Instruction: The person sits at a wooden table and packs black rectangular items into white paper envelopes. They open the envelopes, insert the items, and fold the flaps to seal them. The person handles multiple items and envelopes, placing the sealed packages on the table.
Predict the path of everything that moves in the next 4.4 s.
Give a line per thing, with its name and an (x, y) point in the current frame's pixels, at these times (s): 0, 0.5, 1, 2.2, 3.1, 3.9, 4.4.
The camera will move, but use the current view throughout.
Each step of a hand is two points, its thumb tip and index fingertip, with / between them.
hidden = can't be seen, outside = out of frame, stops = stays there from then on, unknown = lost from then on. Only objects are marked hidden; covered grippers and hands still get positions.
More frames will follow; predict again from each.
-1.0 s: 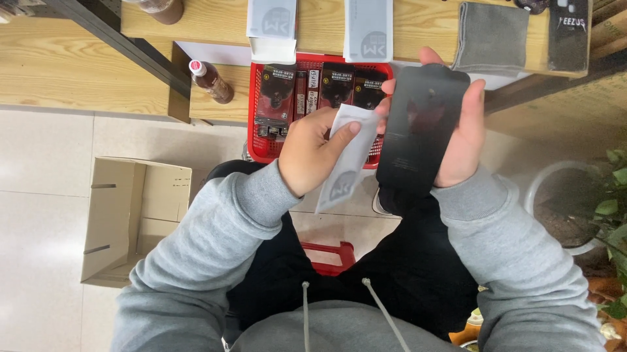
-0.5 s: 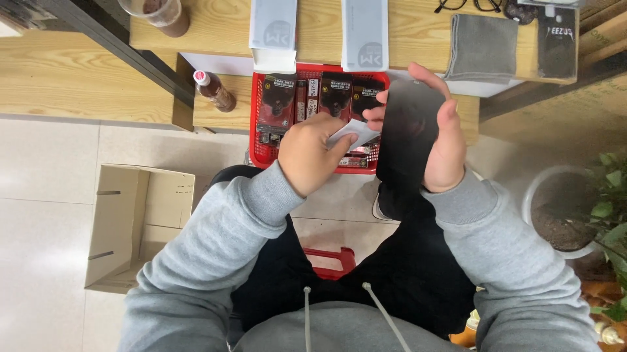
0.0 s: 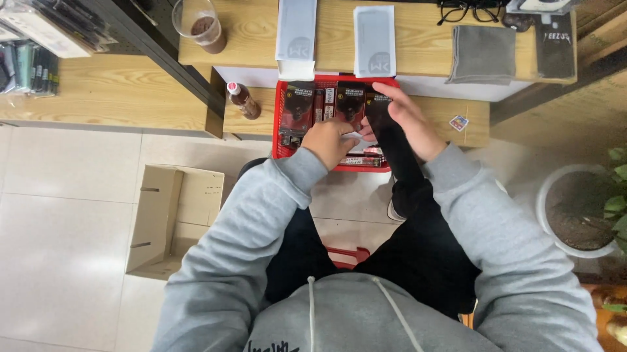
black rectangular screen protector: (394, 140) (397, 145) (403, 149) (393, 130) hidden hidden hidden
white paper envelope with gray logo: (353, 137) (353, 159) (347, 182) (341, 151) (333, 176) (344, 172) (333, 159)
left hand: (354, 141)/(356, 135) (354, 155)/(352, 153) (353, 145)/(358, 141) (347, 147)/(353, 142) (354, 140)/(353, 138) (361, 156)/(355, 145) (321, 116)/(325, 130)
right hand: (395, 104)/(377, 84) (392, 109)/(372, 89) (445, 108)/(408, 83) (451, 105)/(440, 94) (351, 160)/(346, 132) (360, 152)/(362, 132) (333, 186)/(333, 181)

